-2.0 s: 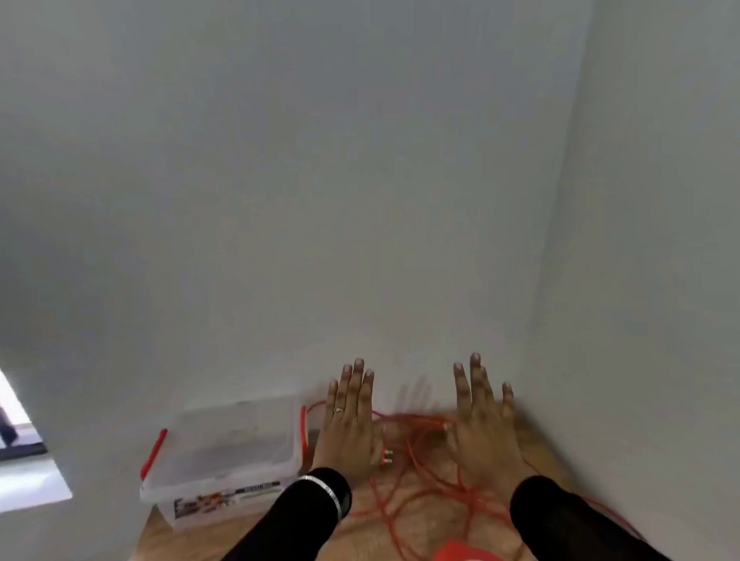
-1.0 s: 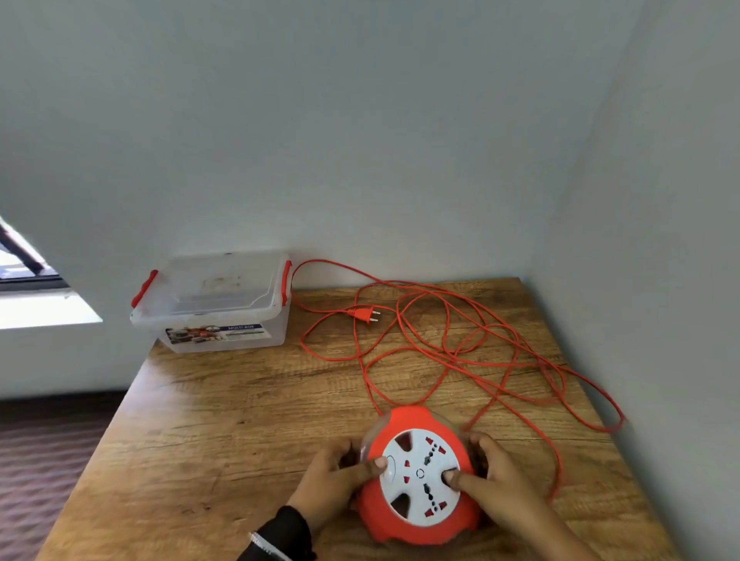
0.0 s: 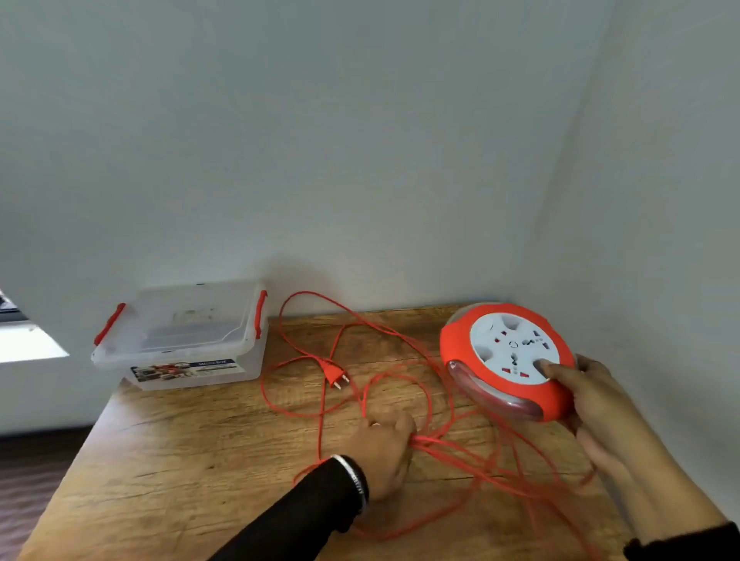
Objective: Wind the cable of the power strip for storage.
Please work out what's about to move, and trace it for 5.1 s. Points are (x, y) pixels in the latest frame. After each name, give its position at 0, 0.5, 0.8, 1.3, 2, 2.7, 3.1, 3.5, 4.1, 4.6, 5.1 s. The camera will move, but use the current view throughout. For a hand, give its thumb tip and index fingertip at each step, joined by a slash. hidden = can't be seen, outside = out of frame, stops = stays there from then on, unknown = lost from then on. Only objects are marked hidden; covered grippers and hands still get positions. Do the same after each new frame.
orange and white round power strip reel: (509, 359) (409, 247) (383, 288) (373, 388) (413, 418) (365, 420) (392, 457) (424, 491) (397, 424) (406, 424) (404, 425)
orange cable with plug: (399, 416) (210, 368) (243, 427) (233, 449) (231, 447) (215, 442) (215, 442) (215, 442) (224, 433) (231, 427) (229, 428)
left hand: (398, 446)/(403, 426) (126, 310)/(126, 314) (71, 383)/(69, 373) (363, 540)/(359, 481) (378, 479)/(361, 507) (341, 405)/(342, 350) (381, 423)/(358, 374) (412, 507)/(400, 471) (377, 450)/(370, 412) (388, 462)/(373, 421) (386, 464)/(373, 426)
right hand: (534, 363)/(543, 354) (440, 250)/(455, 236) (404, 289)/(441, 268) (393, 381)/(400, 377) (425, 430)/(427, 424) (401, 451)/(434, 398) (404, 456)/(398, 401) (434, 495)/(410, 440) (408, 439)/(379, 390) (390, 435)/(423, 395) (422, 445)/(417, 442)

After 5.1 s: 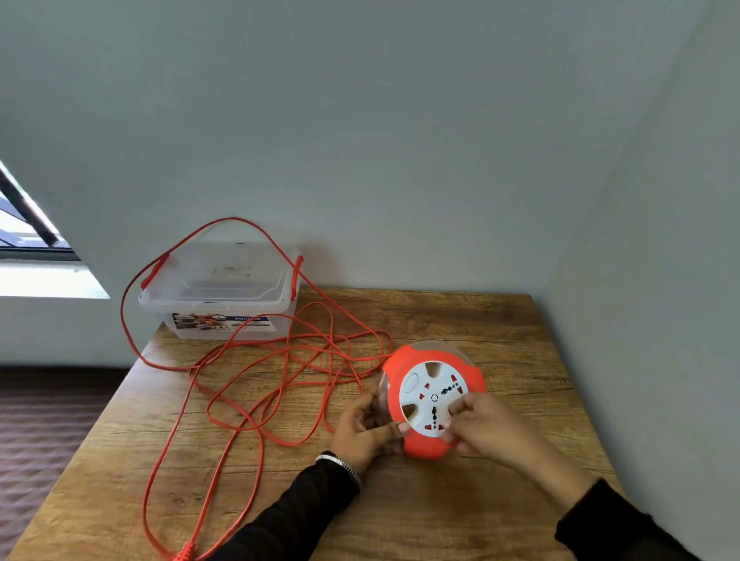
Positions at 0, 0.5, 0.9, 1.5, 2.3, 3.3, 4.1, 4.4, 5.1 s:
orange and white round power strip reel: (432, 398) (429, 405) (430, 403) (432, 402) (433, 408) (457, 396) (451, 386) (441, 381) (442, 400)
left hand: (410, 433)/(398, 397) (410, 436)/(402, 402) (410, 436)/(399, 398) (409, 437)/(398, 407) (411, 439)/(403, 406) (406, 352)/(400, 373) (430, 424)/(427, 403) (422, 421)/(416, 400) (421, 427)/(412, 410)
right hand: (447, 420)/(442, 417) (442, 406)/(397, 402) (413, 418)/(406, 365) (420, 402)/(414, 410) (455, 421)/(407, 414) (447, 414)/(445, 357) (427, 398)/(447, 351) (421, 395)/(448, 354) (458, 421)/(428, 382)

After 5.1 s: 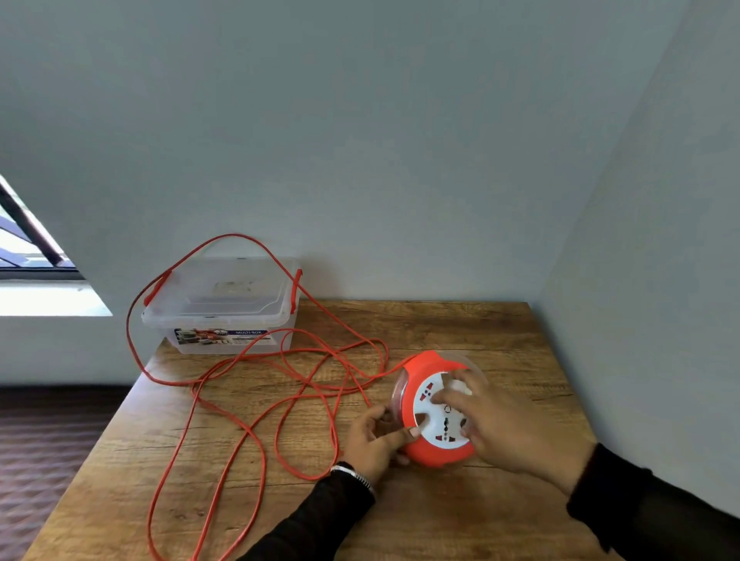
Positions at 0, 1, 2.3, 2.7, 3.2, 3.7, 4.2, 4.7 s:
orange and white round power strip reel: (442, 408) (447, 410) (459, 438) (457, 438) (451, 432) (455, 441) (453, 428) (451, 433)
left hand: (422, 436)/(413, 419) (430, 442)/(419, 421) (429, 454)/(421, 440) (426, 451)/(422, 436) (425, 445)/(421, 435) (427, 449)/(424, 439) (421, 444)/(417, 425) (423, 448)/(418, 434)
right hand: (458, 429)/(427, 391) (426, 416)/(445, 370) (488, 437)/(436, 451) (471, 442)/(423, 432) (436, 443)/(433, 392) (446, 438)/(454, 442) (476, 437)/(473, 444) (469, 444)/(430, 440)

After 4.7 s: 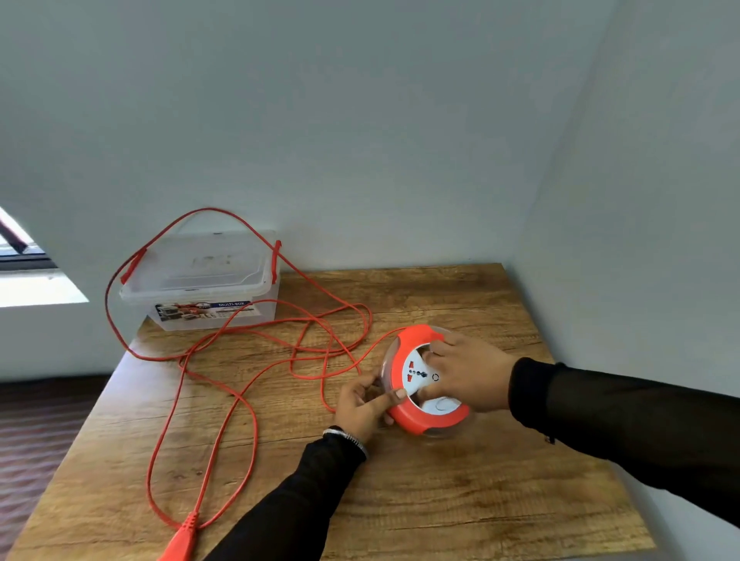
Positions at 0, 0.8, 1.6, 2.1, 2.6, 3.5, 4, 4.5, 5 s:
orange and white round power strip reel: (430, 379) (428, 366) (446, 377) (461, 370) (461, 364) (425, 359) (414, 370) (415, 373) (411, 365)
orange cable with plug: (257, 350) (266, 339) (272, 339) (269, 337) (250, 307) (239, 347) (236, 346) (237, 345) (243, 345)
left hand: (405, 394)/(400, 383) (401, 392)/(395, 370) (367, 363)/(362, 346) (357, 342)/(358, 337) (256, 271)/(254, 271) (409, 381)/(397, 374) (394, 386)/(385, 377) (396, 385)/(386, 381) (395, 384)/(384, 375)
right hand: (447, 388)/(412, 388) (417, 366)/(434, 336) (431, 359)/(454, 362) (445, 341)/(468, 342) (438, 353)/(468, 333) (416, 369)/(439, 346) (435, 393)/(402, 384) (445, 381)/(416, 390) (403, 378)/(389, 338)

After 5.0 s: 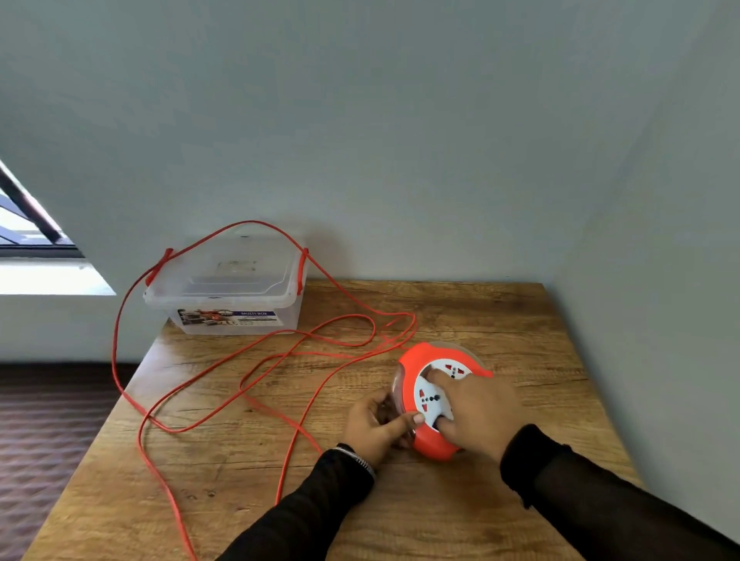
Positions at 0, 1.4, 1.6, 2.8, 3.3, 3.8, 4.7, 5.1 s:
orange and white round power strip reel: (443, 399) (439, 399) (441, 404) (450, 417) (445, 405) (444, 414) (441, 407) (441, 404)
right hand: (433, 412)/(419, 365) (457, 420)/(435, 387) (463, 415)/(417, 401) (433, 424)/(456, 378) (426, 416)/(413, 415) (468, 426)/(424, 420) (441, 419)/(420, 371) (424, 416)/(440, 364)

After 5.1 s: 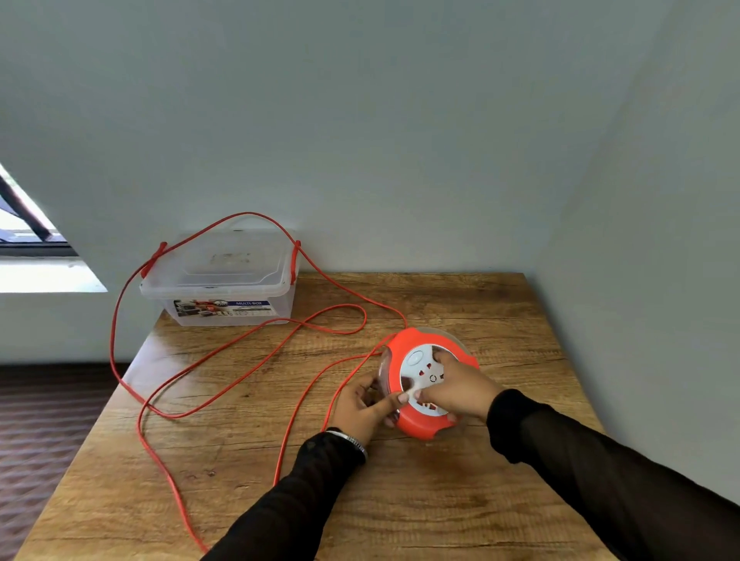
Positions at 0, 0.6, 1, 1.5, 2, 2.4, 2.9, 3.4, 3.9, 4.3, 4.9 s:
orange and white round power strip reel: (429, 382) (428, 380) (430, 386) (432, 388) (427, 367) (426, 354) (420, 360) (458, 373) (455, 384) stops
orange cable with plug: (259, 350) (261, 352) (260, 352) (260, 349) (263, 346) (263, 342) (269, 345) (273, 347) (268, 344) (316, 382) (284, 349)
left hand: (409, 397)/(402, 387) (403, 396)/(396, 391) (406, 400)/(398, 389) (409, 399)/(399, 392) (411, 395)/(399, 376) (426, 399)/(400, 378) (428, 417)/(406, 397) (341, 374)/(314, 358) (252, 375)/(246, 366) (351, 407)/(349, 395) (229, 330)/(237, 325)
right hand: (414, 394)/(428, 347) (412, 389)/(407, 392) (449, 391)/(416, 379) (443, 400)/(416, 401) (429, 381)/(406, 346) (413, 359)/(434, 330) (420, 350)/(419, 364) (436, 358)/(464, 340) (432, 365)/(451, 360) (434, 366)/(450, 368) (436, 369)/(454, 377)

